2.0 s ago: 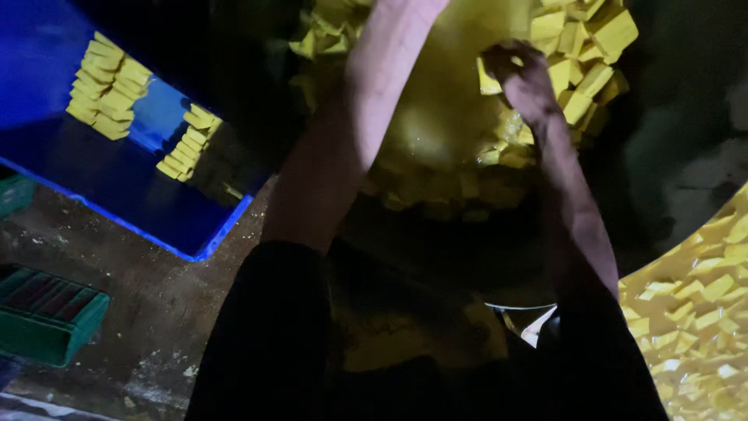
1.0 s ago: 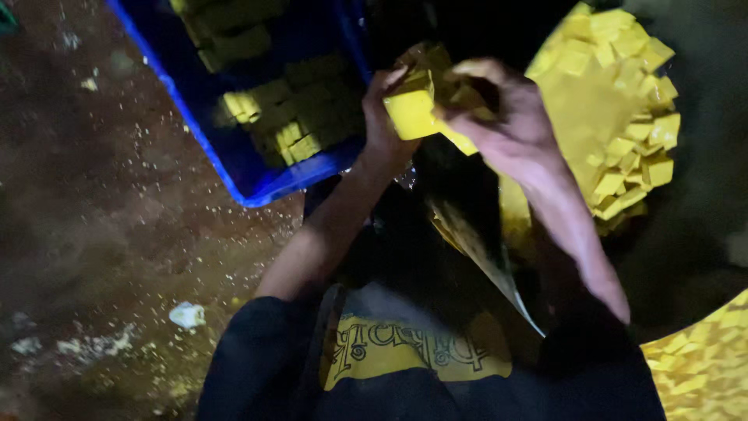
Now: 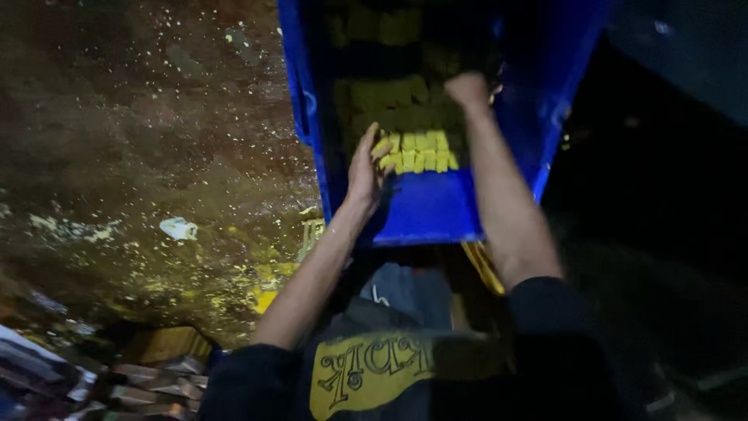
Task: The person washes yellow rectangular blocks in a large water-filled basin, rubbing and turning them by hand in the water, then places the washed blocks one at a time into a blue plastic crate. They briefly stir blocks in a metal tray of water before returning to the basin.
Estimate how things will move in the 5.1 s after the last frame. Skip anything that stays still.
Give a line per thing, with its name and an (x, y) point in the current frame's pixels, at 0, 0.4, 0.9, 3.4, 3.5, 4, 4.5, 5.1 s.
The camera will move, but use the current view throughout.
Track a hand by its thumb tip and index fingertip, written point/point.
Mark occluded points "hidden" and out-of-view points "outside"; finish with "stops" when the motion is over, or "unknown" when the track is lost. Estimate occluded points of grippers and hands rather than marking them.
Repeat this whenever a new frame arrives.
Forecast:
stack of yellow tofu blocks: hidden hidden hidden hidden (728, 265) (623, 268) (476, 208) (390, 93)
left hand: (368, 127)/(374, 117) (509, 131)/(511, 101) (557, 260)/(556, 254) unknown
right hand: (438, 57)/(449, 58) (492, 244)/(512, 207) (543, 264)/(555, 256) (564, 242)/(573, 231) (564, 250)/(572, 242) (635, 343)/(666, 321) (486, 241)/(492, 177) (359, 64)/(398, 64)

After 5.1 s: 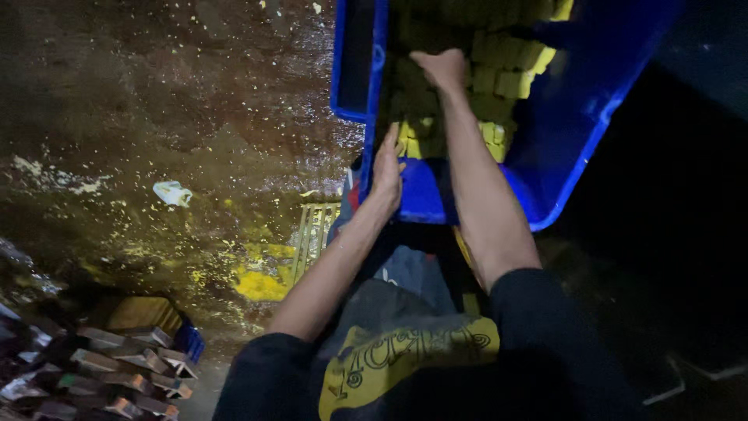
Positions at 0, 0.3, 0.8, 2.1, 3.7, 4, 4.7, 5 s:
stack of yellow tofu blocks: hidden hidden hidden hidden hidden outside (652, 278) (533, 228)
left hand: (394, 118)/(395, 115) (452, 106)/(454, 95) (614, 326)/(625, 323) (641, 199)/(635, 190) unknown
right hand: (406, 36)/(442, 45) (485, 194)/(493, 163) (582, 325)/(603, 314) (641, 256)/(661, 245) (617, 250)/(617, 249) (634, 216)/(655, 211) (655, 329)/(699, 302) (536, 261)/(548, 197)

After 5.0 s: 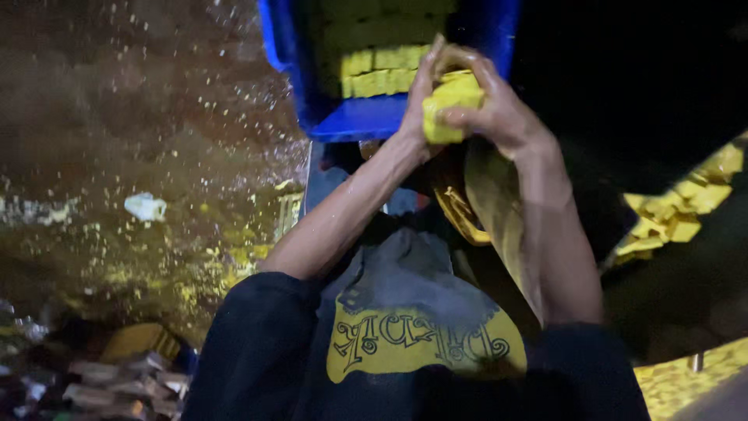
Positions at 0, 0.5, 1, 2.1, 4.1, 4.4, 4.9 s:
stack of yellow tofu blocks: (451, 108) (360, 92) hidden hidden hidden hidden hidden
stack of yellow tofu blocks: hidden hidden hidden hidden (627, 93) (573, 82) (493, 119)
left hand: (425, 51)/(468, 62) (296, 40)/(303, 21) (615, 181)/(631, 153) (554, 147)/(563, 136) (619, 37)/(636, 41) (578, 38)/(599, 37) (486, 90)/(510, 80)
right hand: (445, 119)/(442, 51) (322, 80)/(339, 66) (641, 310)/(661, 289) (584, 144)/(602, 142) (553, 157)/(542, 158) (610, 212)/(638, 191) (475, 132)/(529, 80)

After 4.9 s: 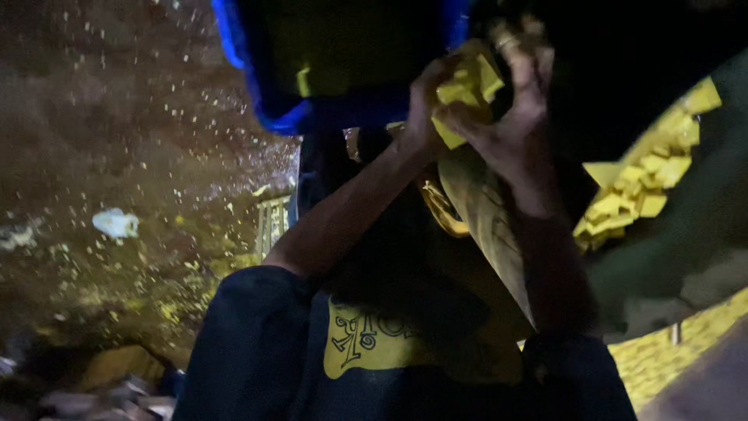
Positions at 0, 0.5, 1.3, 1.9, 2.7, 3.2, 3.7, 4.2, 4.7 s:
stack of yellow tofu blocks: (465, 96) (379, 56) hidden hidden hidden hidden hidden hidden hidden
left hand: (456, 69)/(480, 59) (375, 10)/(375, 19) unknown
right hand: (447, 109)/(497, 48) (368, 51)/(389, 24) (551, 213)/(562, 206) (536, 166)/(542, 161) (589, 172)/(595, 157) (560, 166)/(570, 152) (541, 148)/(543, 140) (561, 103)/(555, 98) (574, 148)/(604, 117)

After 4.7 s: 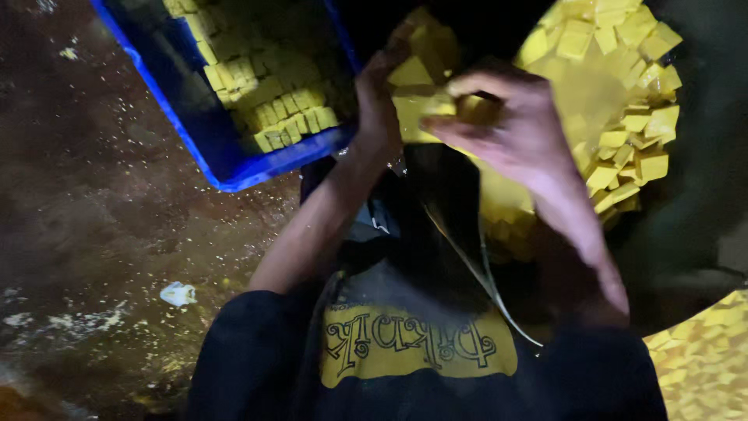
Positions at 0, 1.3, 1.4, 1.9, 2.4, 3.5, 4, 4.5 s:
stack of yellow tofu blocks: (425, 82) (322, 105) hidden hidden hidden hidden hidden hidden
stained metal scoop with handle: hidden hidden hidden (727, 262) hidden (521, 386) (549, 378) (629, 412)
left hand: (390, 57)/(415, 31) (326, 81)/(321, 71) (362, 112)/(356, 83) (482, 162)/(499, 128) (471, 172)/(492, 144) (631, 325)/(648, 329) (656, 325)/(672, 329) (658, 330)/(679, 332)
right hand: (442, 129)/(452, 92) (376, 201)/(380, 165) (508, 284)/(520, 250) (710, 275)/(726, 276) unknown

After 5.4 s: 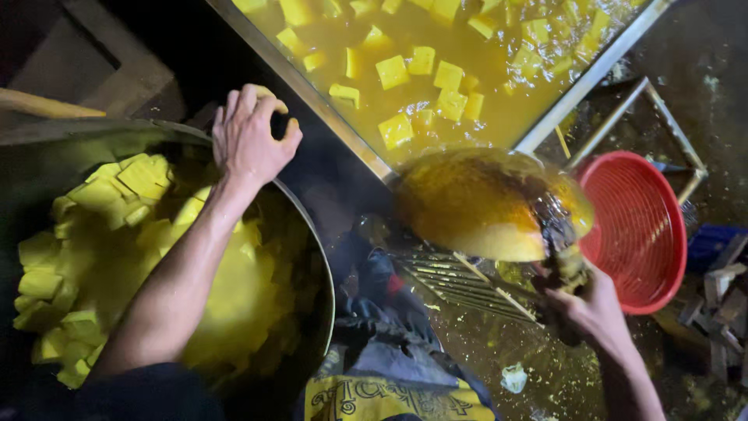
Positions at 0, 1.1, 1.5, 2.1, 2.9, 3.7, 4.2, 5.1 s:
stained metal scoop with handle: (491, 205) outside (449, 75) (495, 215) (453, 99) outside (494, 221) (443, 107)
left hand: (295, 124)/(281, 114) (289, 106)/(275, 100) (292, 112)/(273, 104) (294, 121)/(276, 105) (281, 136)/(262, 122) (292, 113)/(269, 103) (298, 124)/(273, 102) (291, 125)/(270, 110)
right hand: (550, 287)/(549, 258) outside unknown

